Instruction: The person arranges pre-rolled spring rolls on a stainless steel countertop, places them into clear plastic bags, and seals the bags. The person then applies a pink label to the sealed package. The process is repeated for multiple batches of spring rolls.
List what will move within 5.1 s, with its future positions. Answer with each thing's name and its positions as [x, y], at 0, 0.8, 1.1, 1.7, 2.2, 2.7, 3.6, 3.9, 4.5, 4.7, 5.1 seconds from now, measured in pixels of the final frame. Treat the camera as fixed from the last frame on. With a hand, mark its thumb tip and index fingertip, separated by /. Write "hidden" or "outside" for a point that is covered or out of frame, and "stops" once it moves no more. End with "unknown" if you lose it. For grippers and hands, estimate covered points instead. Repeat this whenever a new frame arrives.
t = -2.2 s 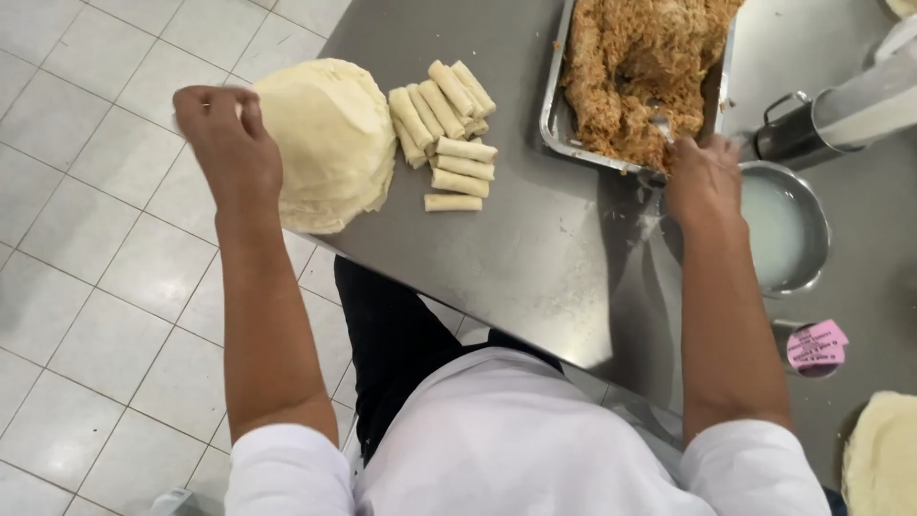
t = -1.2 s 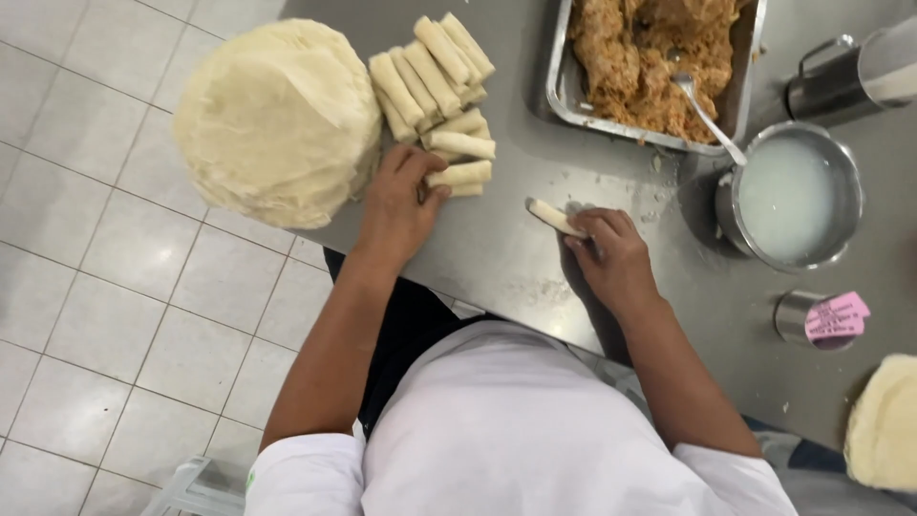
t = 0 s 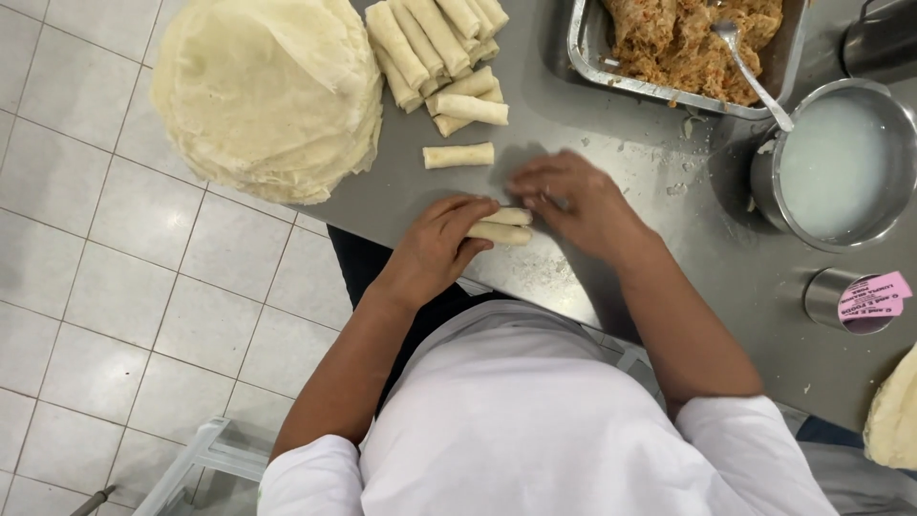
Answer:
pale spring roll: [504, 216] [496, 217] [498, 217] [513, 216] [513, 221] [516, 220] [508, 222] [509, 213] [518, 235] [517, 229] [504, 221]
pale spring roll: [458, 155] [496, 180] [505, 199] [534, 205] [533, 206] [523, 203] [527, 209] [526, 201] [550, 226] [546, 222] [517, 208]
left hand: [490, 238]/[495, 204] [488, 242]/[479, 231] [491, 238]/[475, 233] [528, 251]/[524, 192] [515, 259]/[515, 210] [514, 259]/[518, 217] [518, 257]/[519, 205] [523, 246]/[524, 182] [491, 249]/[532, 217] [493, 249]/[528, 212] [521, 254]/[523, 203]
right hand: [528, 197]/[509, 184] [508, 187]/[494, 176] [519, 200]/[499, 188] [571, 237]/[555, 234] [559, 243]/[535, 237] [543, 246]/[524, 231] [646, 155]/[639, 128] [683, 159]/[674, 127] [692, 130]/[689, 126] [713, 131]/[711, 92] [599, 188]/[606, 145]

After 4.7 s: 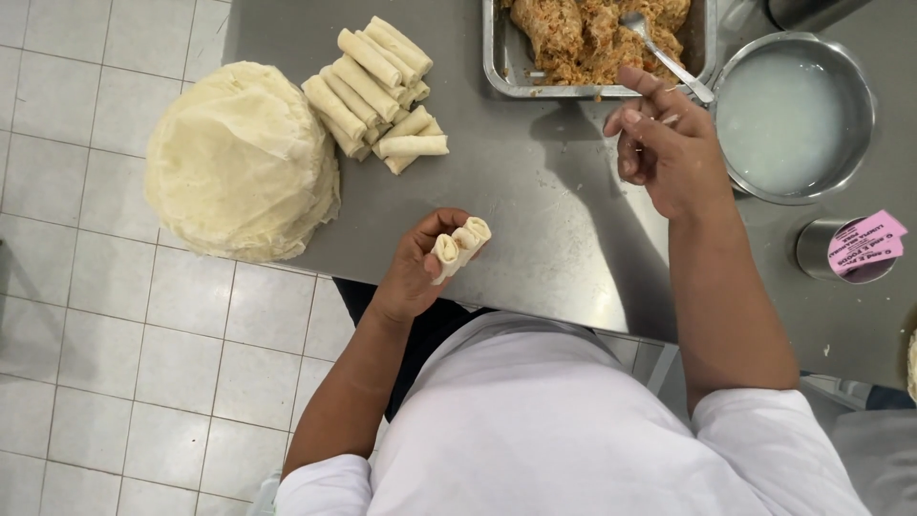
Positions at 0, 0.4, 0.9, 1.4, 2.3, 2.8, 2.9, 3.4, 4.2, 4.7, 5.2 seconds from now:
pale spring roll: [446, 254] [465, 250] [461, 255] [453, 253] [453, 253] [453, 253] [453, 253] [453, 253] [442, 253] [536, 229] [535, 191]
pale spring roll: [463, 242] [468, 236] [461, 241] [452, 238] [452, 238] [452, 238] [452, 238] [452, 238] [435, 237] [490, 207] [544, 178]
pale spring roll: [477, 231] [472, 222] [464, 228] [453, 224] [453, 224] [453, 224] [453, 224] [453, 224] [441, 223] [498, 195] [554, 169]
pale spring roll: [413, 146] [413, 146] [413, 146] [452, 204] [452, 207] [452, 207] [452, 207] [452, 207] [441, 205] [503, 181] [563, 157]
clear plastic bag: hidden hidden hidden hidden hidden hidden hidden [625, 178] [179, 182] [399, 76] [468, 109]
left hand: [431, 264]/[470, 224] [488, 263]/[477, 216] [471, 266]/[452, 199] [451, 255]/[404, 198] [463, 254]/[426, 184] [395, 236]/[393, 212] [394, 244]/[393, 223] [576, 241]/[565, 192] [196, 259]/[224, 227] [403, 162]/[418, 132] [523, 201]/[535, 136]
right hand: [626, 114]/[618, 79] [541, 188]/[535, 148] [460, 172]/[445, 124] [468, 207]/[453, 198] outside unknown

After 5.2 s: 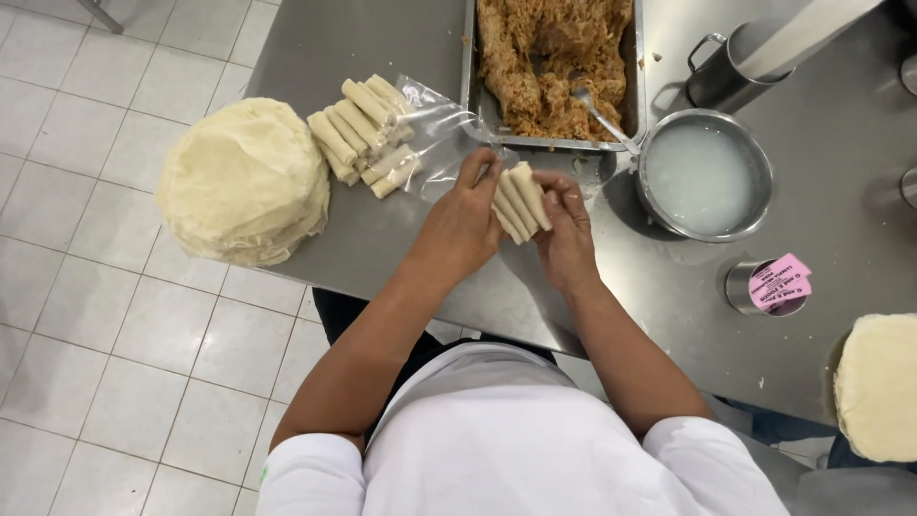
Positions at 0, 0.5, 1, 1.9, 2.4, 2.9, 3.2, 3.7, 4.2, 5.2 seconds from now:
pale spring roll: [506, 221] [514, 261] [456, 218] [427, 235] [432, 233] [476, 243] [497, 245] [510, 246] [504, 234] [504, 234]
pale spring roll: [514, 211] [486, 207] [461, 204] [436, 221] [441, 222] [487, 233] [506, 235] [517, 239] [511, 224] [511, 224]
pale spring roll: [523, 204] [493, 198] [466, 193] [441, 206] [448, 209] [496, 224] [514, 225] [526, 232] [519, 215] [519, 215]
pale spring roll: [532, 195] [519, 226] [471, 181] [449, 193] [457, 198] [506, 214] [524, 216] [534, 224] [527, 212] [527, 212]
clear plastic bag: [447, 136] [439, 195] [428, 171] [425, 214] [462, 228] [507, 257] [531, 253] [547, 255] [530, 239] [530, 239]
left hand: [490, 215]/[501, 162] [504, 236]/[518, 204] [527, 226]/[541, 210] [522, 282]/[533, 277] [569, 327]/[563, 319] [457, 243]/[448, 239] [461, 245]/[477, 244] [484, 258]/[523, 196] [469, 231]/[486, 157] [398, 268]/[392, 247]
right hand: [550, 193]/[541, 172] [509, 244]/[499, 209] [517, 248]/[492, 228] [466, 179]/[436, 182] [499, 201]/[460, 176] [481, 285]/[463, 251] [531, 289]/[503, 263] [578, 296]/[541, 274] [659, 252]/[635, 233] [390, 131]/[381, 104]

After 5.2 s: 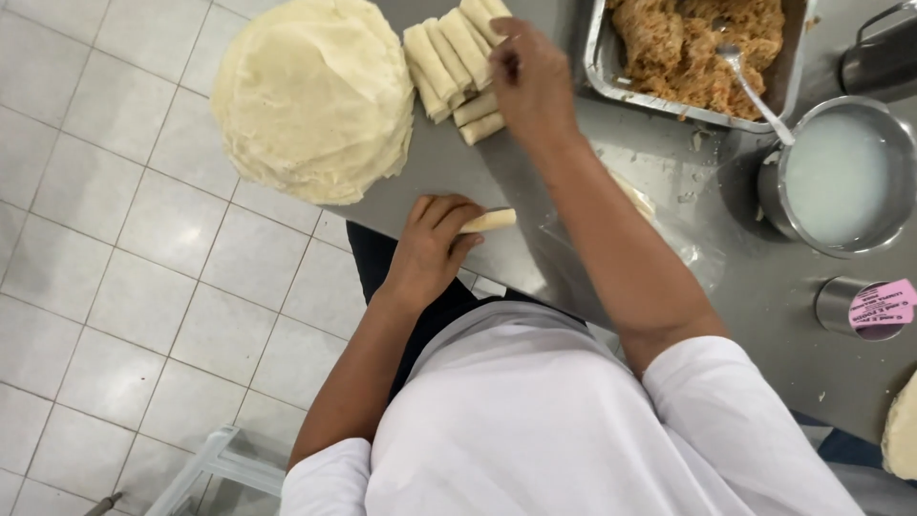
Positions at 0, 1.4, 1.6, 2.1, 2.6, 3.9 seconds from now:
pale spring roll: [487, 221] [483, 221] [486, 219] [487, 221] [487, 218] [636, 271]
pale spring roll: [476, 109] [487, 173] [489, 180] [483, 203] [483, 205] [637, 258]
clear plastic bag: [666, 244] [666, 244] [666, 244] [666, 244] [666, 244] [634, 213]
left hand: [481, 232]/[480, 208] [458, 232]/[463, 226] [457, 227]/[464, 224] [468, 225]/[463, 220] [474, 226]/[475, 187] [575, 242]/[589, 216]
right hand: [495, 65]/[495, 28] [509, 183]/[514, 165] [511, 193]/[511, 181] [506, 206]/[493, 198] [484, 235]/[485, 183] [614, 280]/[675, 208]

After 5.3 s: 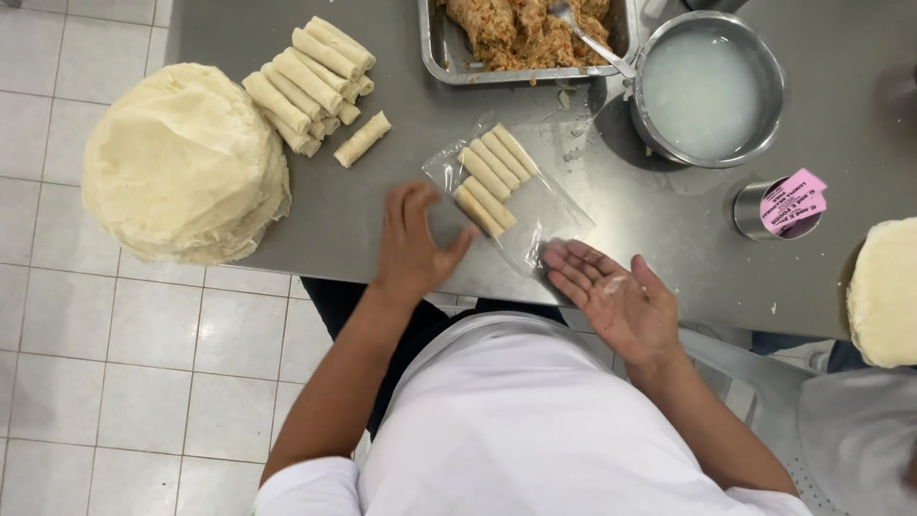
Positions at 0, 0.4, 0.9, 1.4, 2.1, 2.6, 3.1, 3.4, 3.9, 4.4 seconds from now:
pale spring roll: [483, 175] [483, 175] [475, 178] [476, 178] hidden hidden [514, 188] [511, 195] [508, 198] [521, 190]
pale spring roll: [494, 165] [494, 165] [485, 168] [484, 167] hidden hidden [524, 177] [518, 184] [516, 187] [521, 180]
pale spring roll: [504, 156] [504, 156] [494, 161] [492, 159] hidden hidden [531, 168] [526, 173] stops
pale spring roll: [514, 149] [514, 149] [504, 153] [500, 148] [507, 148] [524, 153] [540, 157] [540, 157] [536, 161] [530, 157]
pale spring roll: [477, 212] [477, 212] [458, 203] [472, 213] hidden hidden [499, 211] [500, 210] [494, 211] [503, 223]
pale spring roll: [489, 202] [489, 202] [472, 196] [477, 199] hidden hidden [508, 201] [507, 201] [502, 202] [511, 211]
clear plastic bag: [512, 198] [505, 194] [506, 193] [508, 192] [512, 192] [498, 190] [550, 206] stops
left hand: [477, 229]/[444, 199] [527, 260]/[524, 264] [516, 247]/[504, 218] [471, 210]/[437, 132] [500, 248]/[507, 162] [582, 226]/[576, 224] [505, 154]/[518, 101] [483, 205]/[493, 129] [473, 228]/[500, 153] [503, 234]/[511, 186]
right hand: [633, 250]/[574, 244] [589, 204]/[523, 222] [548, 214]/[515, 210] [555, 209]/[527, 192] [538, 243]/[521, 216] [517, 275]/[510, 252] [572, 239]/[553, 223] [581, 242]/[557, 232] [578, 237]/[562, 222] [572, 240]/[554, 209]

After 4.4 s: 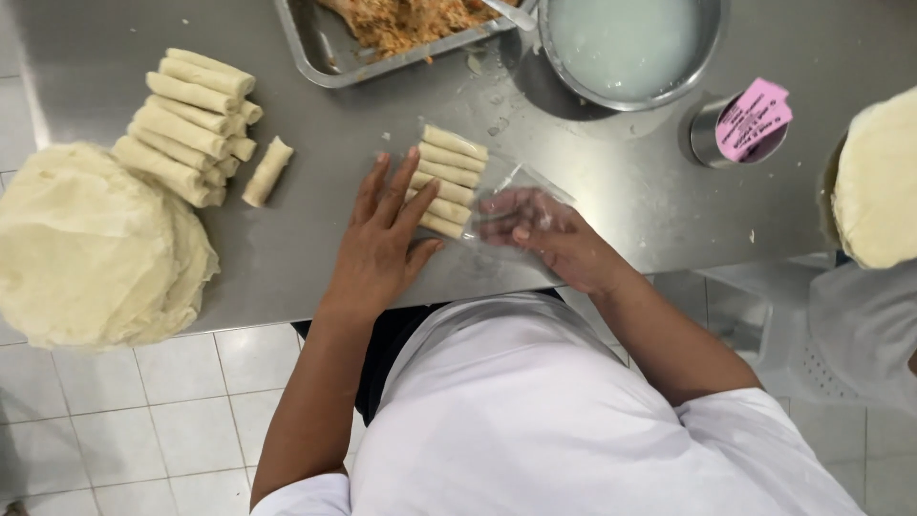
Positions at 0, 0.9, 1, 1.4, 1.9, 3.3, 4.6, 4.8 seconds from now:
pale spring roll: [444, 192] [452, 193] [453, 193] [450, 192] [442, 190] [438, 229] [443, 208] [417, 209]
pale spring roll: [447, 175] [456, 176] [456, 176] [456, 175] [444, 174] [446, 212] [442, 194] [418, 194]
pale spring roll: [451, 159] [451, 158] [452, 157] [454, 157] [448, 160] [451, 195] [442, 181] [418, 180]
pale spring roll: [456, 142] [456, 141] [458, 142] [458, 141] [454, 145] [432, 176] [432, 166] [418, 165]
pale spring roll: [440, 226] [446, 224] [445, 224] [440, 223] [437, 222] [429, 263] [435, 239] [419, 241]
pale spring roll: [446, 211] [453, 211] [450, 209] [446, 208] [441, 207] [434, 247] [444, 222] [419, 226]
clear plastic bag: [484, 193] [488, 188] [488, 188] [489, 188] [486, 192] [472, 219] [474, 200] [469, 207]
left hand: [444, 237]/[437, 185] [456, 233]/[453, 190] [457, 232]/[449, 179] [456, 239]/[440, 166] [413, 181]/[383, 135] [448, 190]/[416, 162] [441, 239]/[439, 191] [391, 224]/[356, 161]
right hand: [513, 232]/[492, 197] [506, 236]/[489, 184] [510, 232]/[494, 189] [510, 237]/[491, 196] [525, 195]/[504, 204] [516, 242]/[484, 228] [506, 229]/[479, 198] [552, 214]/[531, 199]

